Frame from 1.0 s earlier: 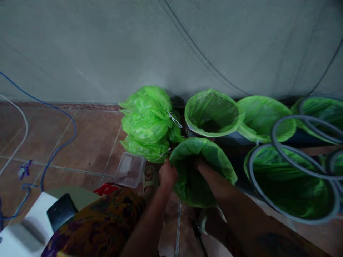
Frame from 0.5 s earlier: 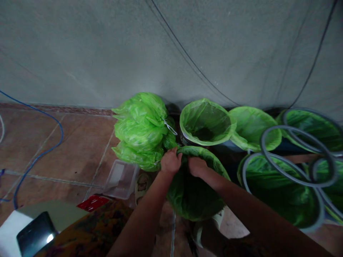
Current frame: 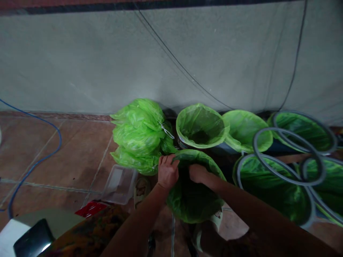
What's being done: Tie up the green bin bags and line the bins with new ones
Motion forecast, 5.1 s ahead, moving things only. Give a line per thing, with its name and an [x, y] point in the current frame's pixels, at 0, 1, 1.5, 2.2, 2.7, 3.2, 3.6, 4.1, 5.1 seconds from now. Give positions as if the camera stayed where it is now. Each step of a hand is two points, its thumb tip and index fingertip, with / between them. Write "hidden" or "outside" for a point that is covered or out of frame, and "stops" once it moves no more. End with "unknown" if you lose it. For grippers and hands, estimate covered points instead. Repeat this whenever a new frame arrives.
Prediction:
bin with green bag liner: [195, 186] [182, 193] [182, 195] [181, 194] [182, 186] [181, 185] [178, 188] [178, 187] [186, 181]
left hand: [177, 166]/[180, 162] [174, 163]/[167, 147] [170, 160]/[174, 158] [178, 157]/[178, 157] [168, 162]/[167, 150] [175, 149]/[174, 153] [170, 156]/[171, 154] [175, 160]/[170, 144] [178, 153]/[179, 151]
right hand: [186, 172]/[187, 174] [203, 173]/[206, 170] [190, 161]/[187, 158] [184, 159]/[180, 155] [201, 166]/[201, 165] [197, 152]/[194, 158] [194, 163]/[192, 156] [192, 159]/[193, 149] [201, 154]/[198, 157]

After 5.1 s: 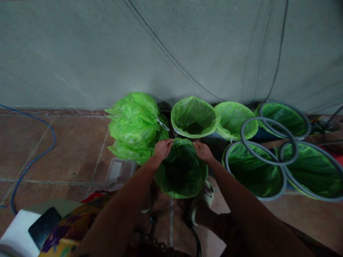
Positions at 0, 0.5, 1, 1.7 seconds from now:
left hand: [172, 144]/[174, 143] [168, 154]/[164, 140] [164, 152]/[160, 149] [159, 150]/[153, 143]
right hand: [194, 144]/[191, 147] [191, 154]/[195, 145] [192, 152]/[194, 146] [263, 153]/[261, 152]

